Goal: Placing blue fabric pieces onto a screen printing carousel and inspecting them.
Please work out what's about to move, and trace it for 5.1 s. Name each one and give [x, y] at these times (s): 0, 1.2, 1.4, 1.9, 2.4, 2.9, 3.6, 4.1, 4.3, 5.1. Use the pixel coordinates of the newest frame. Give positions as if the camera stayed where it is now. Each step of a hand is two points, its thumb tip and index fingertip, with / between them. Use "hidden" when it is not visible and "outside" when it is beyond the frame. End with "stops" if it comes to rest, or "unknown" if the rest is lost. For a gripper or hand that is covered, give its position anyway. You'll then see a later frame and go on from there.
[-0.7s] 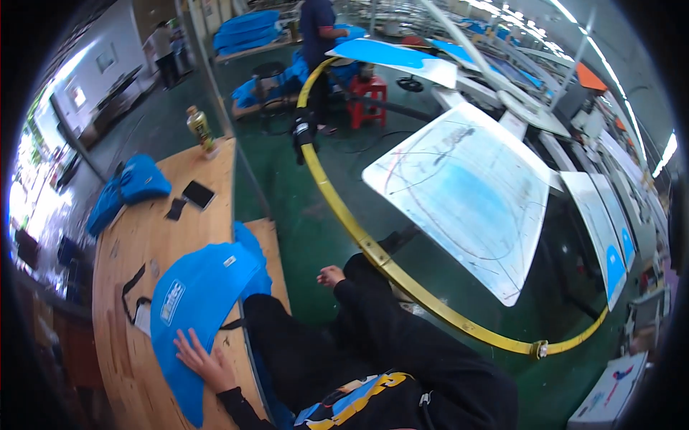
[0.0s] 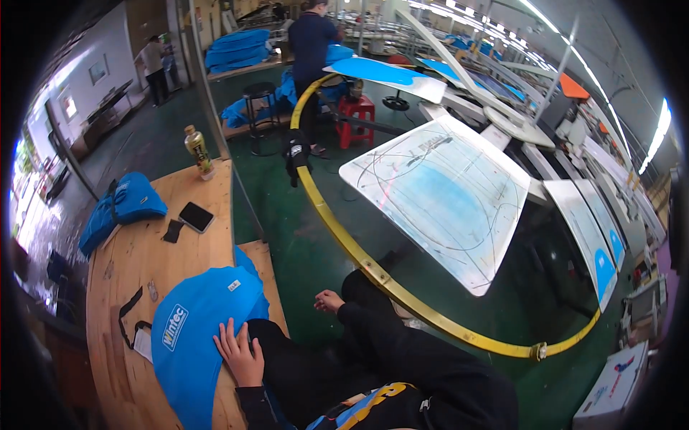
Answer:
blue fabric piece with Wintec logo: [604, 274] [604, 274] [604, 274] [467, 220] [469, 214] [488, 212] [311, 383] [143, 345] [187, 350] [175, 345]
left hand: [252, 341]/[244, 326] [318, 297]/[322, 288] [370, 246]/[375, 236] [381, 194]/[381, 183] [393, 192]/[388, 186] [470, 236]/[476, 220] outside/[199, 410] outside/[121, 423] [182, 429]/[176, 422] [122, 429]/[111, 418]
right hand: [317, 295]/[315, 296] [442, 378]/outside [456, 305]/[426, 319] [501, 284]/[507, 280] [503, 277]/[508, 277] [475, 239]/[483, 234] [437, 261]/[437, 262] [242, 215]/[230, 204] [252, 258]/[246, 255] [214, 212]/[208, 207]

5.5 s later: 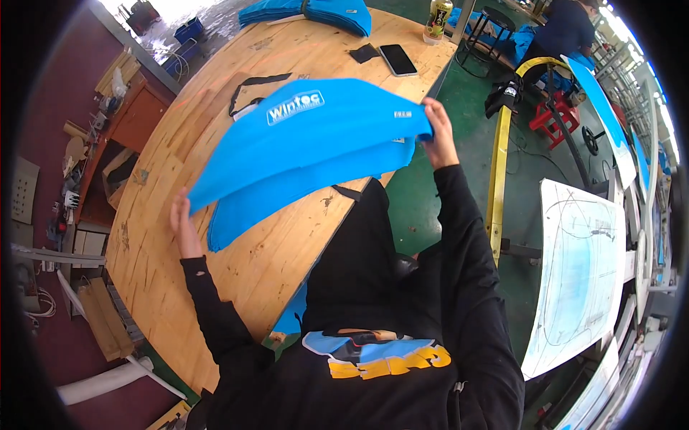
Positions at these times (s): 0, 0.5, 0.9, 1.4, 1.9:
blue fabric piece with Wintec logo: [301, 129] [305, 151] [297, 149] stops
left hand: [181, 200]/[181, 189] [203, 222]/[200, 214] [199, 229]/[191, 221] [380, 198]/[394, 189] [458, 209]/[473, 205]
right hand: [428, 107]/[424, 100] [425, 132]/[421, 127] [439, 184]/[437, 183] [418, 207]/[416, 205] [520, 268]/[519, 262]

